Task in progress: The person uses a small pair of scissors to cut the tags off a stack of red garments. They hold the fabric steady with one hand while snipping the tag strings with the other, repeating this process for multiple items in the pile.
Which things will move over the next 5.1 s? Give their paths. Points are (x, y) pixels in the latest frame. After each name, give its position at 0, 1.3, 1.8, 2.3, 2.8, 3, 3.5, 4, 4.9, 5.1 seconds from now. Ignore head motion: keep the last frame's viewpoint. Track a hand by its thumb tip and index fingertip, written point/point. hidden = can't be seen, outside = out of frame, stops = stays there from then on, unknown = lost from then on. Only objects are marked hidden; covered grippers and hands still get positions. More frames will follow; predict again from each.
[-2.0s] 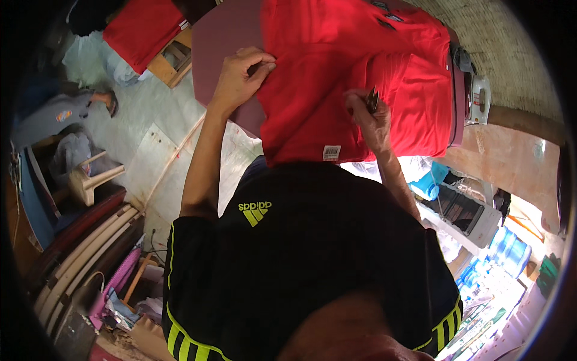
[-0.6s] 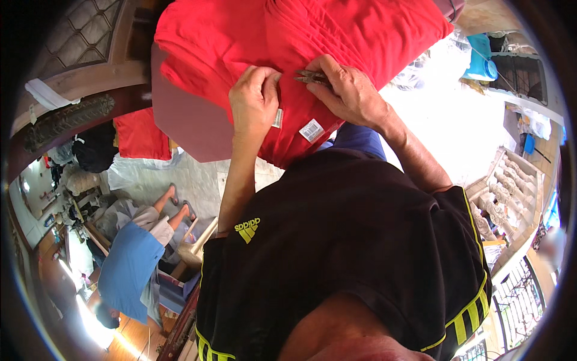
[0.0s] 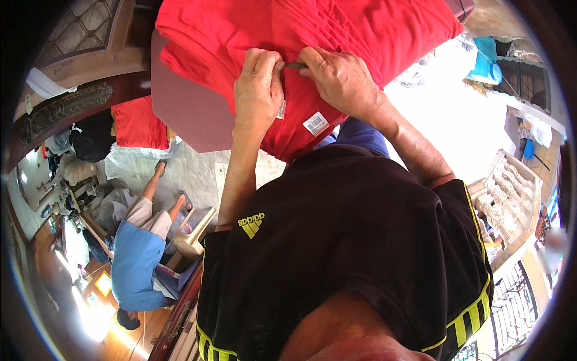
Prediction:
small metal thread snips: (297, 65) (297, 66) (303, 50) (306, 50) (295, 51) (301, 57) (280, 63) (314, 61) (312, 48) (307, 52)
red T-shirt: (293, 41) (292, 39) (291, 39) (293, 39) (293, 35) (290, 39) (288, 36) (284, 46) (290, 32) (287, 29)
left hand: (277, 64)/(278, 58) (283, 64)/(283, 60) (285, 70)/(281, 60) (283, 68)/(284, 57) (276, 68)/(275, 61) (270, 65)/(270, 62) (266, 65)/(264, 60) (228, 101)/(229, 99) (271, 54)/(269, 52) (278, 57)/(278, 55)
right hand: (303, 71)/(308, 62) (303, 69)/(305, 59) (305, 57)/(304, 47) (307, 56)/(306, 47) (300, 60)/(300, 47) (303, 66)/(303, 53) (286, 70)/(288, 56) (306, 68)/(308, 51) (309, 62)/(310, 39) (304, 63)/(305, 39)

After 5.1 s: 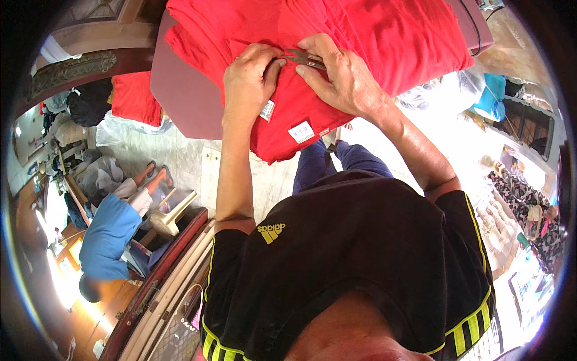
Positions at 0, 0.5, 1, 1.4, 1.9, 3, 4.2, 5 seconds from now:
small metal thread snips: (307, 59) (300, 57) (294, 55) (319, 66) (323, 107) (285, 91) (312, 89) (319, 77)
red T-shirt: (293, 32) (295, 31) (290, 35) (293, 39) (297, 47) (297, 55) (298, 55) (293, 45)
left hand: (279, 58)/(279, 56) (274, 55)/(270, 53) (258, 60)/(257, 56) (259, 65)/(268, 49) (249, 100)/(255, 92) (270, 94)/(269, 87) (266, 111)/(264, 111) (239, 65)/(242, 55)
right hand: (303, 69)/(309, 45) (304, 67)/(309, 54) (300, 63)/(304, 52) (316, 79)/(314, 53) (325, 102)/(317, 95) (292, 98)/(294, 87) (314, 98)/(313, 85) (306, 87)/(308, 73)

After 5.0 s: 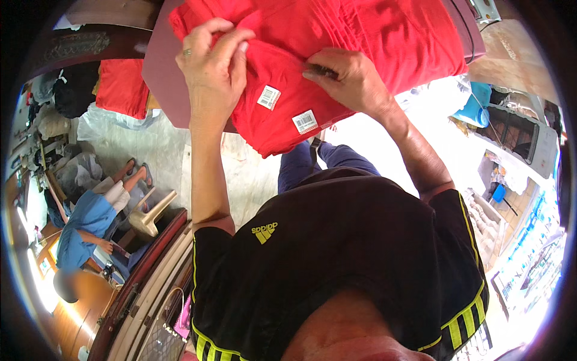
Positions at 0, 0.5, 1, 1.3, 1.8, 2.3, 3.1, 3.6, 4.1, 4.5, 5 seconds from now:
small metal thread snips: (322, 70) (339, 66) (336, 67) (318, 110) (350, 70) (344, 73) (319, 114) (343, 68) (342, 60) (337, 61) (297, 42)
left hand: (245, 48)/(250, 38) (279, 64)/(276, 59) (279, 58)/(288, 46) (261, 78)/(279, 69) (287, 55)/(291, 47) (307, 80)/(308, 73) (250, 89)/(259, 85) (294, 66)/(293, 51) (325, 100)/(322, 83) (327, 127)/(326, 115) (207, 100)/(206, 98)
right hand: (308, 79)/(311, 65) (324, 70)/(325, 60) (322, 73)/(320, 62) (317, 102)/(314, 93) (336, 71)/(339, 61) (333, 75)/(339, 64) (319, 107)/(316, 95) (326, 73)/(326, 64) (330, 62)/(327, 50) (317, 62)/(315, 54) (275, 58)/(273, 58)

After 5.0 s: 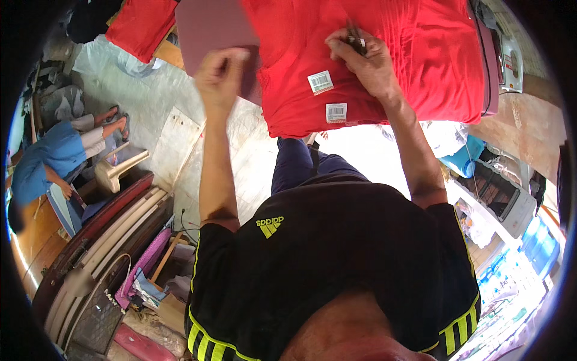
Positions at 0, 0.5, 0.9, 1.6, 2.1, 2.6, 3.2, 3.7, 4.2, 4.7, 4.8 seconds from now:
small metal thread snips: (356, 40) (361, 36) (330, 45) (271, 68) (264, 70) (374, 75) (413, 127) (397, 123) (356, 127) (407, 119) (411, 113)
red T-shirt: (343, 36) (346, 45) (342, 23) (349, 24) (352, 35) (352, 35) (361, 42) (349, 45) (337, 58) (362, 42) (360, 35)
left hand: (239, 56)/(239, 54) (246, 71)/(243, 59) (274, 73)/(267, 60) (256, 66)/(252, 68) (221, 69)/(227, 73) (248, 67)/(239, 57) (323, 39)/(331, 32) (340, 58)/(358, 41) (300, 88)/(311, 90) (348, 38)/(350, 17) (363, 34)/outside
right hand: (330, 44)/(326, 43) (342, 41)/(332, 40) (314, 55)/(311, 41) (276, 72)/(283, 63) (270, 74)/(276, 65) (355, 80)/(366, 64) (398, 119)/(397, 118) (377, 111)/(388, 95) (361, 117)/(360, 107) (387, 105)/(393, 93) (395, 101)/(405, 85)

